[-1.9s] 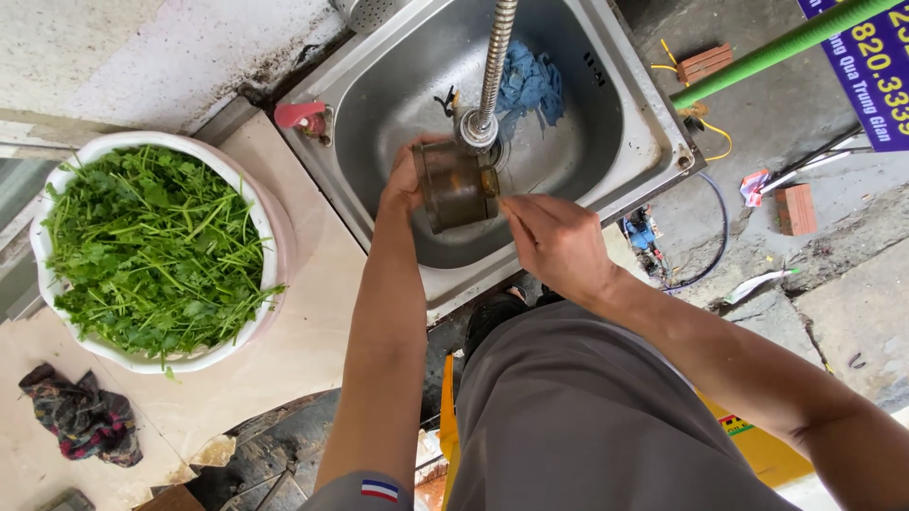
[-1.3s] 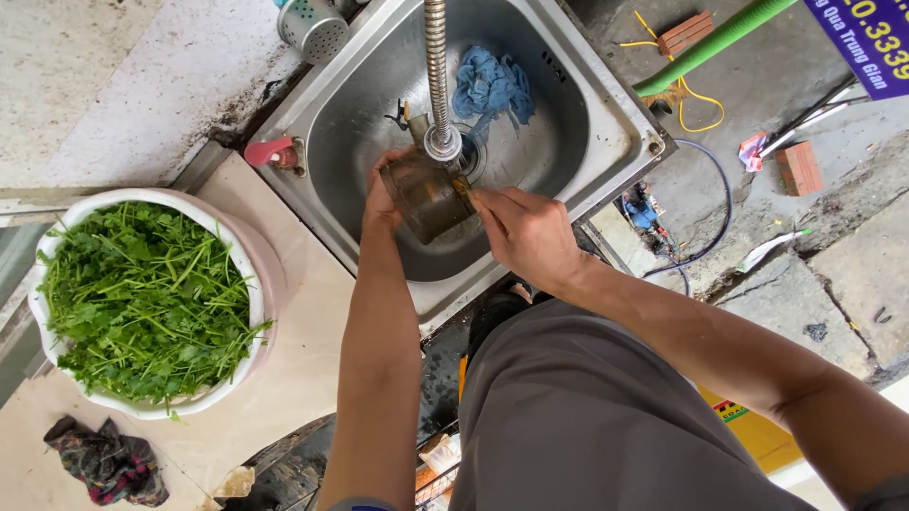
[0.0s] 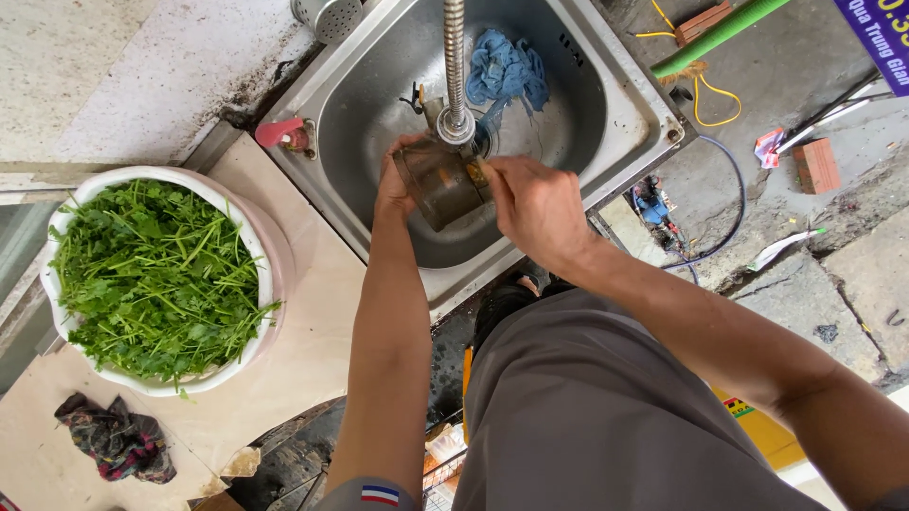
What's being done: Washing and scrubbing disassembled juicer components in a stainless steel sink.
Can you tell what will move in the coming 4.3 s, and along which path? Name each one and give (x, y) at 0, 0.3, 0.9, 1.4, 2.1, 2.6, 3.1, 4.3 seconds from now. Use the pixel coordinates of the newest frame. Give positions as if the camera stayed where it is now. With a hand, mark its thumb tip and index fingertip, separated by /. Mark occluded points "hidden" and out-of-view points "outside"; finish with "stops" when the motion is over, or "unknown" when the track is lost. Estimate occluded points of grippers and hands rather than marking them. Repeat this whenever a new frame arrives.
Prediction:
translucent brown juicer bowl: (442, 182) (441, 173) (434, 186) (436, 186) (444, 196) (438, 188) (440, 188) (447, 145)
thin metal cleaning pick: (479, 160) (477, 151) (480, 184) (482, 177) (493, 185) (488, 182) (495, 183) (518, 121)
left hand: (410, 136)/(418, 133) (408, 132)/(419, 130) (413, 142)/(424, 138) (407, 142)/(419, 141) (414, 144)/(426, 143) (413, 141)/(426, 135) (413, 143)/(428, 140) (417, 161)/(407, 146)
right hand: (492, 171)/(492, 165) (491, 169)/(490, 160) (501, 208)/(494, 190) (502, 203)/(496, 188) (509, 197)/(508, 185) (511, 205)/(506, 189) (513, 197)/(510, 184) (535, 124)/(532, 121)

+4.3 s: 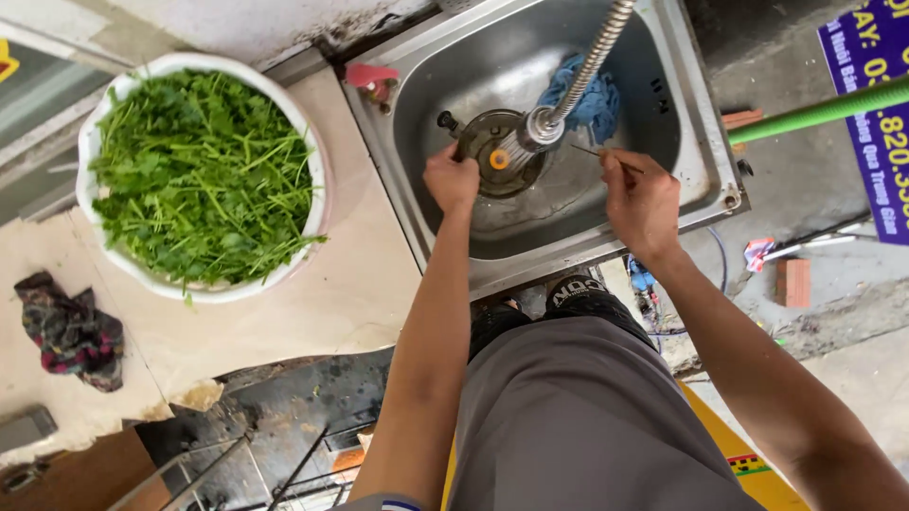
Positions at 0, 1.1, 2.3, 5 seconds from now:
translucent brown juicer bowl: (500, 152) (515, 152) (507, 125) (341, 309)
thin metal cleaning pick: (594, 152) (544, 161) stops
flexible metal faucet hose with spray head: (543, 126) (530, 142) (584, 82) (632, 36)
left hand: (467, 156)/(462, 138) (483, 150)/(480, 128) (536, 175)/(509, 124) (410, 314)/(398, 300)
right hand: (610, 160)/(606, 157) (531, 131)/(528, 112) (576, 97)/(565, 79) (636, 37)/(634, 21)

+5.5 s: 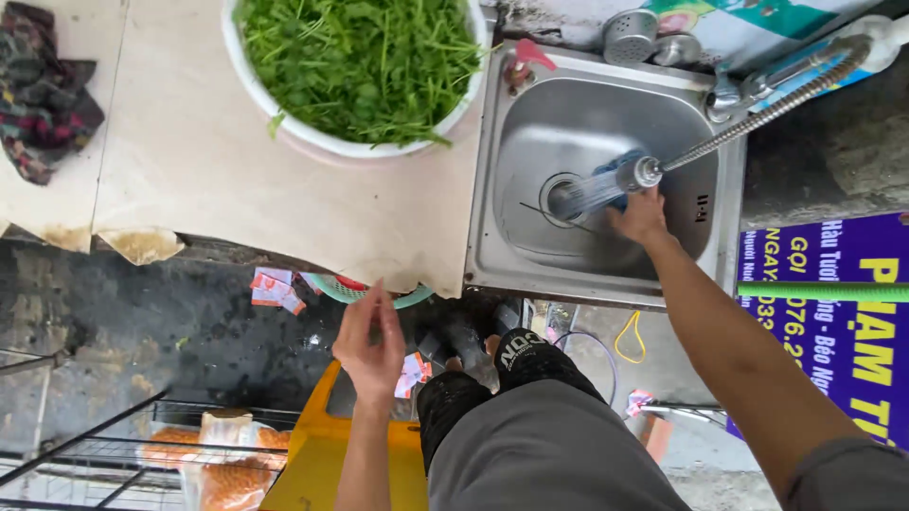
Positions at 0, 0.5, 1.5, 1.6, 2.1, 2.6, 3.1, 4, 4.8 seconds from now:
thin metal cleaning pick: (548, 214) (548, 214) (548, 214) (548, 214) (548, 214) (548, 214) (548, 214) (814, 121) hidden
blue cleaning cloth: (622, 176) (576, 180) (605, 176) (596, 176) (608, 196) (573, 217) (646, 243) (578, 224) hidden
chrome faucet handle: (723, 94) (723, 94) (723, 94) (723, 94) (723, 94) (771, 79) (755, 104) stops
left hand: (386, 301)/(381, 281) (549, 162)/(563, 164) (611, 150)/(586, 162) (584, 147)/(567, 157) (589, 180)/(612, 185) (589, 188)/(588, 200) (628, 212)/(633, 224) (719, 157)/(711, 151) unknown
right hand: (608, 212)/(625, 173) (588, 169)/(578, 162) (619, 145)/(587, 148) (614, 149)/(587, 150) (631, 210)/(630, 174) (741, 114)/(745, 100) (652, 220)/(641, 220) (591, 207)/(591, 224) (615, 197)/(616, 186)

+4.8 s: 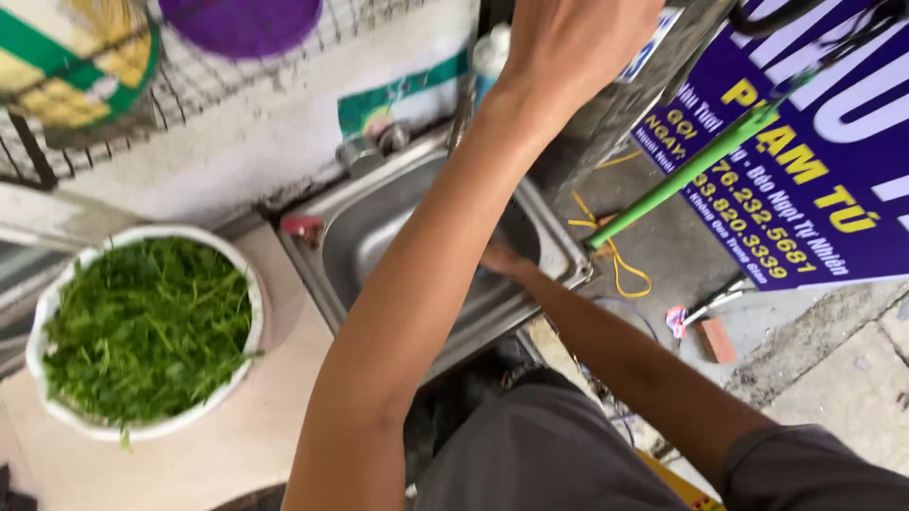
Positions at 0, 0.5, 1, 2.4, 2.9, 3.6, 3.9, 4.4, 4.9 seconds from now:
blue cleaning cloth: hidden hidden (455, 335) (395, 213) (348, 251) (373, 366) (478, 315) (433, 345) (516, 191)
right hand: (459, 247)/(460, 232) (482, 204)/(473, 196) (464, 326)/(457, 326) (410, 214)/(405, 199) (349, 257)/(344, 239) (394, 372)/(371, 359) (489, 319)/(476, 309) (454, 356)/(438, 346) (534, 211)/(522, 192)

